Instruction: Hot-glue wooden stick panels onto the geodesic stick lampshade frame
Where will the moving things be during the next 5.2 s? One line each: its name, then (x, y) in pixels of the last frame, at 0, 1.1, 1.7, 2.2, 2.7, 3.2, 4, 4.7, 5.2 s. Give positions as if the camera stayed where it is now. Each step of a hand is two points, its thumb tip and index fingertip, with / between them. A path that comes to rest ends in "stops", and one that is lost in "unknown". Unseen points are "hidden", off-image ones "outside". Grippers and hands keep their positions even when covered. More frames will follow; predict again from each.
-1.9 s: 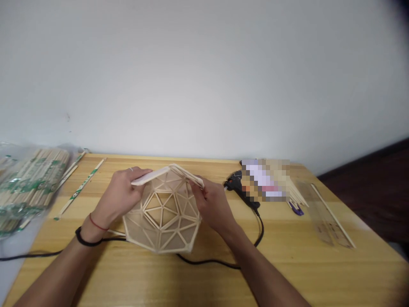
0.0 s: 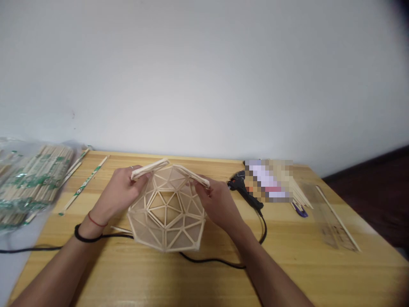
geodesic stick lampshade frame: (167, 211) (167, 211) (167, 211) (167, 211) (167, 211) (164, 216) (166, 237) (167, 246) (167, 246)
pentagonal wooden stick panel: hidden (129, 156) (131, 164) (134, 166) (133, 169) hidden hidden (130, 178) (130, 178)
pentagonal wooden stick panel: (191, 176) (190, 177) (190, 176) (191, 178) (190, 178) (187, 178) (179, 185) stops
right hand: (196, 182)/(185, 184) (195, 182)/(183, 176) (194, 182)/(184, 179) (202, 189)/(184, 186) (199, 191)/(181, 173) (196, 189)/(184, 180) (191, 189)/(185, 186) (187, 188)/(179, 186) (187, 188)/(181, 186)

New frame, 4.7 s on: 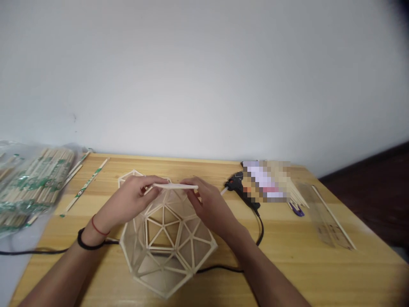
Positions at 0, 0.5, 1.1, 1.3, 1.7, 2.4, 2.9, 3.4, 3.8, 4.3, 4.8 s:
right hand: (186, 189)/(178, 186) (186, 189)/(180, 187) (186, 189)/(178, 186) (186, 189)/(178, 187) (184, 190)/(180, 188) (185, 189)/(178, 188) (182, 191)/(180, 192) (182, 193)/(180, 192) (184, 190)/(183, 194) (196, 185)/(193, 183) (193, 185)/(188, 184)

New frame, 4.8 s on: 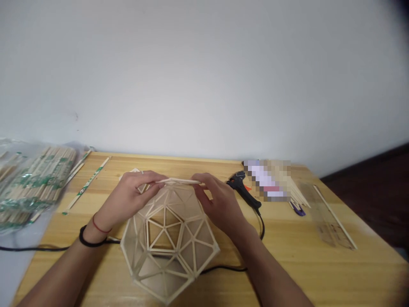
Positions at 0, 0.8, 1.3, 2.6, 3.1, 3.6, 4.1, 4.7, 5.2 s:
left hand: (163, 183)/(170, 184) (160, 185)/(165, 186) (160, 187)/(168, 187) (165, 186)/(170, 187) (166, 186)/(166, 192) (166, 187)/(168, 178) (163, 185)/(166, 188) stops
right hand: (195, 184)/(189, 183) (186, 191)/(179, 186) (186, 191)/(176, 188) (187, 190)/(184, 191) (186, 189)/(188, 193) (201, 180)/(198, 180) (194, 187)/(189, 188) (189, 186)/(182, 186) (187, 189)/(180, 187)

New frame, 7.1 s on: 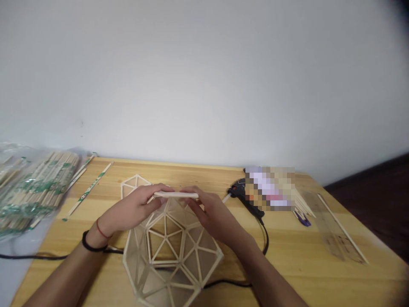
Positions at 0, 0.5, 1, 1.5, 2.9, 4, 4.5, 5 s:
pentagonal wooden stick panel: (176, 196) (175, 195) (177, 195) (176, 196) (178, 196) (168, 175) (171, 178) (171, 180)
black hot glue gun: (244, 196) (244, 196) (244, 196) (240, 190) (223, 178) (203, 180) (198, 182) (198, 181)
left hand: (167, 197)/(178, 191) (165, 197)/(177, 191) (168, 193)/(178, 191) (163, 195)/(174, 192) (164, 194)/(175, 193) (161, 180)/(165, 186) (165, 182)/(166, 190) (164, 183)/(165, 191)
right hand: (186, 198)/(177, 193) (186, 198)/(177, 193) (185, 198)/(178, 195) (240, 187)/(243, 184) (216, 179)/(218, 191) (195, 183)/(210, 200) (189, 190)/(203, 197) (191, 189)/(201, 195)

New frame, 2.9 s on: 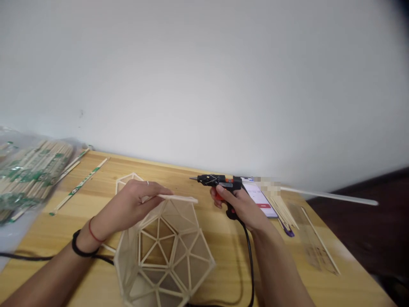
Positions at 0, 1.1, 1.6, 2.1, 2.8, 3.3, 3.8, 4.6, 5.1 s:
geodesic stick lampshade frame: (163, 258) (163, 258) (163, 258) (163, 258) (163, 258) (163, 258) (161, 248) (164, 253) (166, 258)
pentagonal wooden stick panel: (177, 199) (169, 176) (171, 180) (172, 182) (162, 177) (156, 173) (162, 197) (170, 199) (169, 200)
black hot glue gun: (222, 185) (204, 185) (198, 186) (199, 185) (198, 185) (204, 186) (214, 195) (208, 198) (206, 197)
left hand: (164, 196)/(174, 195) (162, 181)/(165, 187) (165, 183)/(165, 191) (164, 184)/(164, 193) unknown
right hand: (215, 185)/(215, 197) (197, 187)/(209, 205) (189, 193)/(201, 201) (191, 193)/(200, 199) (191, 190)/(198, 197) (188, 196)/(187, 197) (198, 202)/(200, 207) (192, 206)/(185, 200) (191, 205)/(185, 202)

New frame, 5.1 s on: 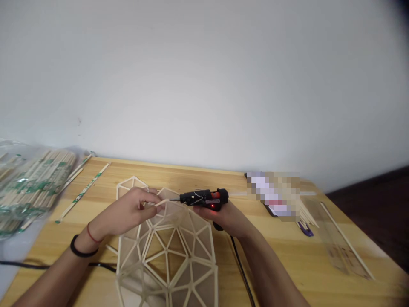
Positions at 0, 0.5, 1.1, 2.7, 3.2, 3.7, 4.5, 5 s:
pentagonal wooden stick panel: (168, 203) (166, 203) (168, 203) (170, 207) (171, 207) (172, 192) (169, 177) (170, 175)
black hot glue gun: (206, 199) (205, 199) (207, 197) (220, 206) (220, 206) (220, 206) (237, 172) (222, 197)
left hand: (162, 207)/(163, 220) (163, 207)/(161, 220) (165, 207)/(160, 221) (164, 209)/(155, 223) (164, 210)/(156, 223) (158, 208)/(171, 198) (163, 208)/(173, 182) (166, 208)/(172, 180)

